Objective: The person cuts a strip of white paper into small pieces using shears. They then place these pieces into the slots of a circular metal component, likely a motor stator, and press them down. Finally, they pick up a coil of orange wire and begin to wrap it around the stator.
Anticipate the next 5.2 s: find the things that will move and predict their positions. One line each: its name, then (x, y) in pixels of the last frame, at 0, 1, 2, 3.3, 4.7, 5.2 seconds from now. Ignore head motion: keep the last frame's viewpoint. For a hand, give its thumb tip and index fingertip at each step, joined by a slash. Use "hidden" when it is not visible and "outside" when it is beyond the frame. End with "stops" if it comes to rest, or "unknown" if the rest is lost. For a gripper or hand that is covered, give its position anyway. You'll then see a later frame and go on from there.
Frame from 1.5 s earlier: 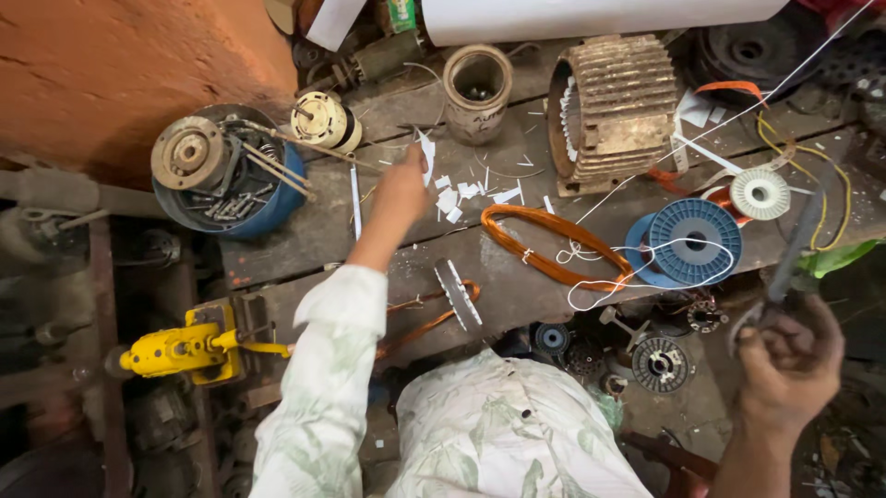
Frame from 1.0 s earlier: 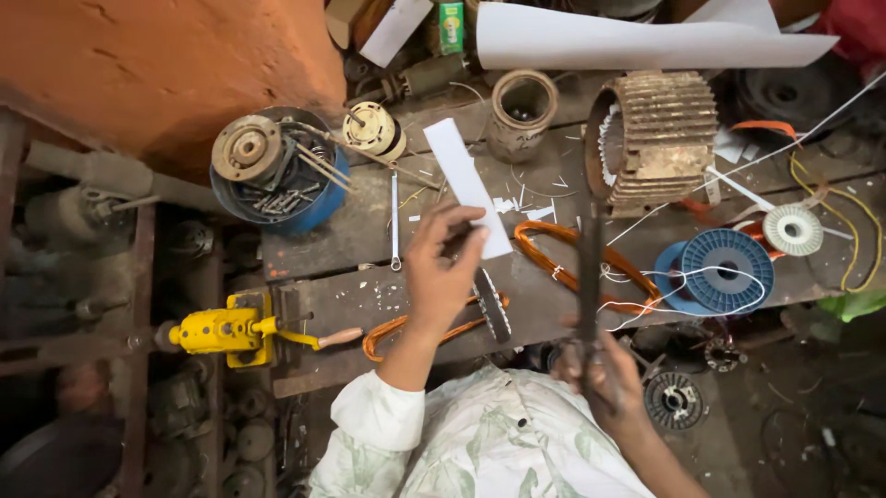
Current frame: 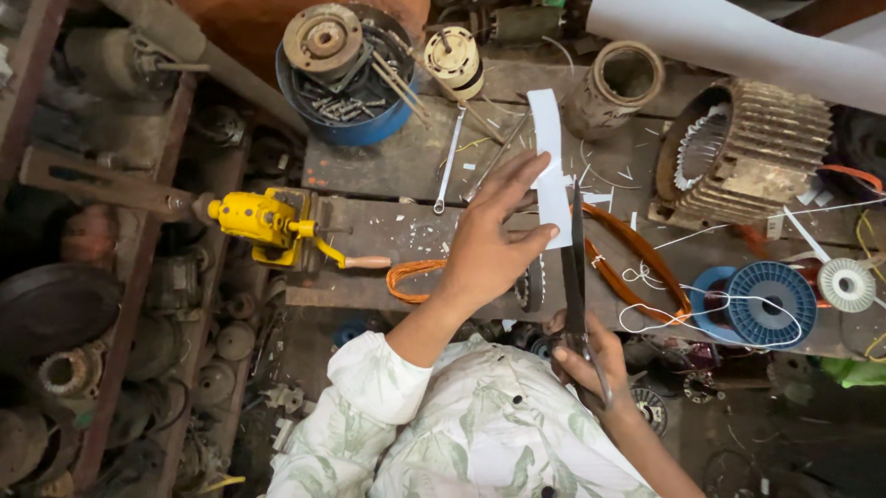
large metal shears: (576, 290) (607, 280) (596, 293) (623, 266) (773, 241) (588, 261)
white paper strip: (551, 169) (598, 187) (587, 154) (617, 203) (608, 200) (603, 153)
left hand: (554, 234)/(547, 153) (592, 250)/(598, 166) (587, 219)/(586, 136) (607, 267)/(617, 182) (543, 206)/(548, 186) (572, 158)/(573, 142)
right hand: (556, 353)/(555, 326) (573, 326)/(577, 308) (574, 350)/(572, 315) (582, 316)/(587, 284) (679, 245)/(716, 233) (573, 315)/(563, 282)

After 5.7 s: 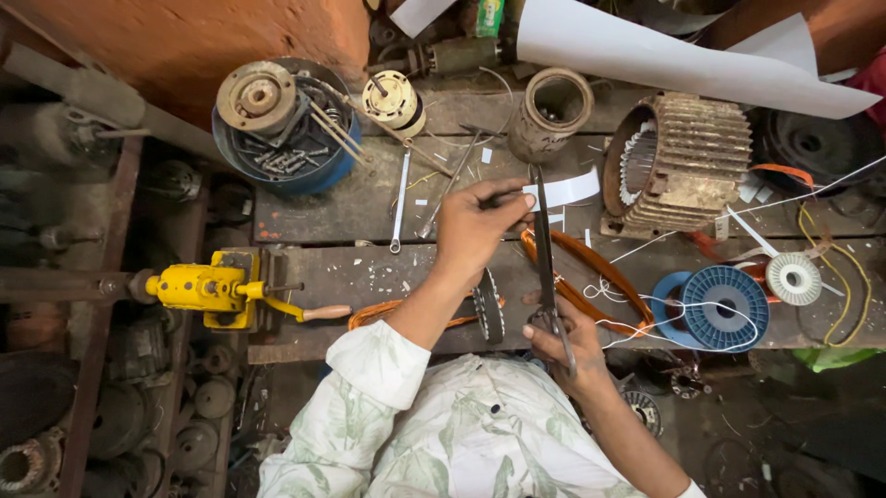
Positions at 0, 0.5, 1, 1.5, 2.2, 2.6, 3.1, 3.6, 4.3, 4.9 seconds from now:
large metal shears: (547, 277) (542, 285) (551, 272) (547, 273) (536, 291) (582, 318) (562, 307) (541, 282) (539, 295) (552, 295)
white paper strip: (562, 191) (589, 212) (591, 177) (561, 191) (553, 158) (509, 175) (525, 149) (544, 196) (570, 240) (569, 214)
left hand: (528, 200)/(527, 182) (518, 204)/(512, 199) (531, 201)/(529, 191) (525, 201)/(523, 195) (501, 182)/(490, 179) (494, 197)/(492, 184) (507, 157)/(492, 134) (518, 207)/(519, 200) (519, 221)/(514, 220) (530, 219)/(526, 210)
right hand: (527, 334)/(525, 303) (531, 348)/(528, 316) (532, 331)/(533, 294) (532, 332)/(530, 297) (530, 346)/(528, 313) (564, 381)/(568, 345) (547, 364)/(551, 333) (529, 338)/(525, 303) (525, 350)/(521, 319) (533, 351)/(536, 311)

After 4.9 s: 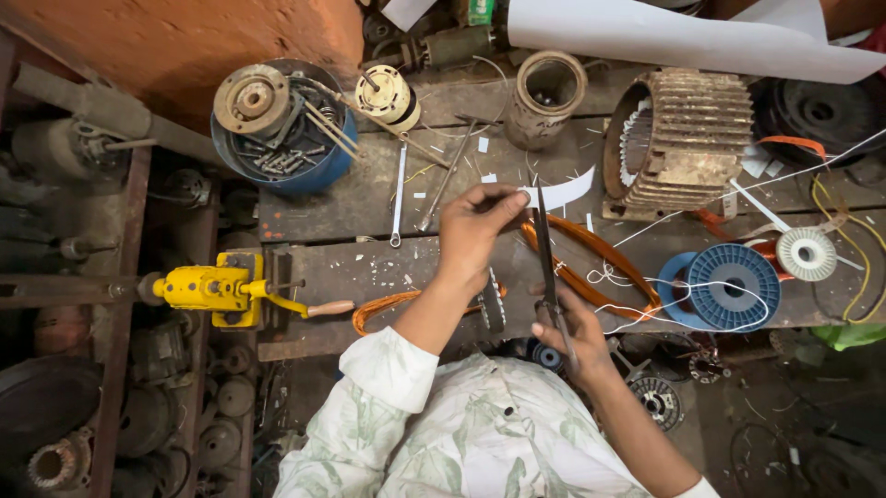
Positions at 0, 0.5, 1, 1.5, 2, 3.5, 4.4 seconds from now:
large metal shears: (550, 277) (548, 271) (550, 275) (560, 286) (574, 297) (535, 275) (538, 269)
white paper strip: (559, 194) (556, 199) (563, 202) (503, 144) (494, 160) (531, 191) (541, 201)
left hand: (520, 201)/(517, 192) (522, 213)/(518, 204) (529, 214)/(520, 207) (474, 151)/(466, 144) (483, 156)/(474, 145) (503, 197)/(498, 188) (512, 209)/(510, 201)
right hand: (533, 334)/(536, 294) (533, 333)/(530, 293) (532, 336)/(531, 299) (550, 352)/(549, 315) (557, 357)/(562, 319) (529, 342)/(526, 307) (525, 331)/(522, 292)

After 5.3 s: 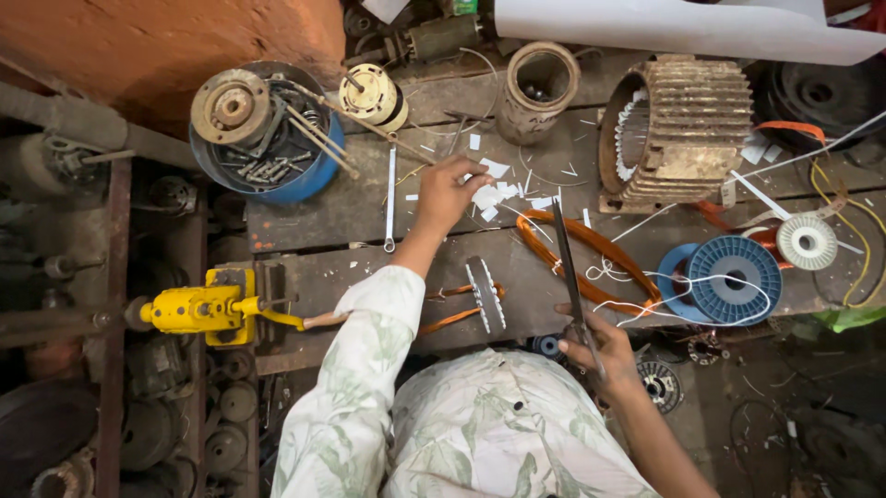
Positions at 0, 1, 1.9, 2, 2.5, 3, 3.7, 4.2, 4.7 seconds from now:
large metal shears: (570, 284) (555, 273) (542, 266) (543, 266) (543, 272) (544, 271) (548, 271) (546, 273) (536, 272)
white paper strip: (490, 169) (497, 147) (539, 192) (541, 192) (540, 206) (542, 217) (534, 201) (540, 209) (527, 217)
left hand: (490, 179)/(483, 170) (484, 154)/(475, 132) (519, 199)/(515, 188) (523, 199)/(518, 190) (521, 205)/(513, 202) (525, 215)/(517, 212) (521, 207)/(517, 195) (524, 219)/(521, 209) (518, 221)/(507, 218)
right hand: (559, 352)/(559, 311) (543, 333)/(543, 296) (530, 323)/(525, 287) (531, 323)/(526, 287) (533, 332)/(529, 297) (532, 332)/(528, 296) (531, 329)/(530, 285) (530, 331)/(528, 288) (526, 332)/(521, 299)

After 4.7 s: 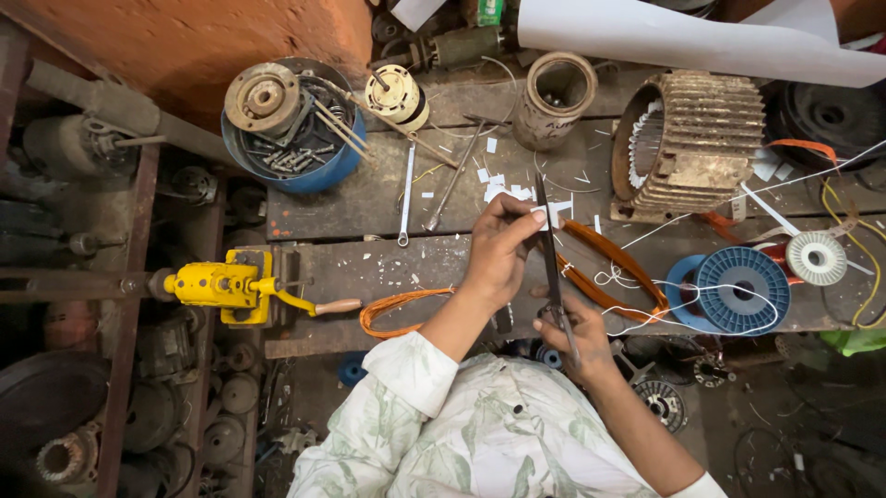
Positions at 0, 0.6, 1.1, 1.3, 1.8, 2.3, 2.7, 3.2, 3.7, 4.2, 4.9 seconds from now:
large metal shears: (551, 270) (595, 296) (577, 285) (552, 265) (550, 269) (729, 312) (745, 268) stops
white paper strip: (545, 214) (495, 179) (509, 167) (530, 191) (536, 204) (497, 234) (455, 278) (527, 305) hidden hidden hidden
small folded white paper piece: hidden hidden hidden hidden hidden hidden hidden hidden (531, 301) (502, 283) hidden
left hand: (536, 218)/(526, 215) (498, 189)/(490, 175) (511, 176)/(504, 151) (524, 192)/(525, 178) (531, 202)/(531, 193) (495, 235)/(499, 216) (450, 286)/(449, 269) (514, 310)/(514, 303) (504, 305)/(499, 300) (469, 293)/(467, 285) (475, 291)/(471, 266)
right hand: (536, 330)/(533, 298) (572, 357)/(572, 319) (555, 344)/(558, 307) (537, 330)/(538, 291) (538, 331)/(535, 296) (685, 314)/(737, 298) (710, 304)/(752, 303) (541, 334)/(552, 293) (544, 308)/(546, 298) (512, 289)/(511, 279) (506, 297)/(504, 283)

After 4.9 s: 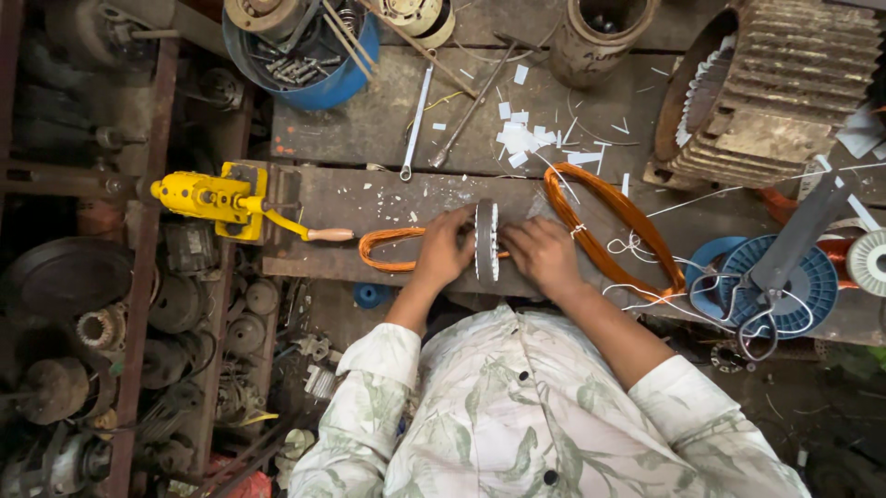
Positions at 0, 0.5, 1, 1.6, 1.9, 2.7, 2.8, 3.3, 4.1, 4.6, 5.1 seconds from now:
small white paper piece: hidden hidden hidden (497, 127) (536, 138) (513, 263) (512, 271) hidden hidden hidden hidden
left hand: (474, 234)/(474, 206) (472, 235)/(474, 210) (474, 233)/(476, 209) (435, 235)/(431, 213) (430, 232)/(420, 210) (502, 266)/(498, 256) (503, 271)/(495, 261) (458, 273)/(464, 255) (471, 268)/(473, 257) (473, 267)/(471, 255) (425, 267)/(411, 258)
right hand: (506, 245)/(506, 229) (501, 239)/(508, 228) (506, 233)/(512, 220) (491, 138)/(498, 129) (513, 143)/(518, 136) (523, 271)/(527, 258) (522, 275)/(528, 263) (506, 261)/(508, 246) (510, 268)/(513, 251) (512, 264)/(516, 248) (526, 261)/(524, 242)

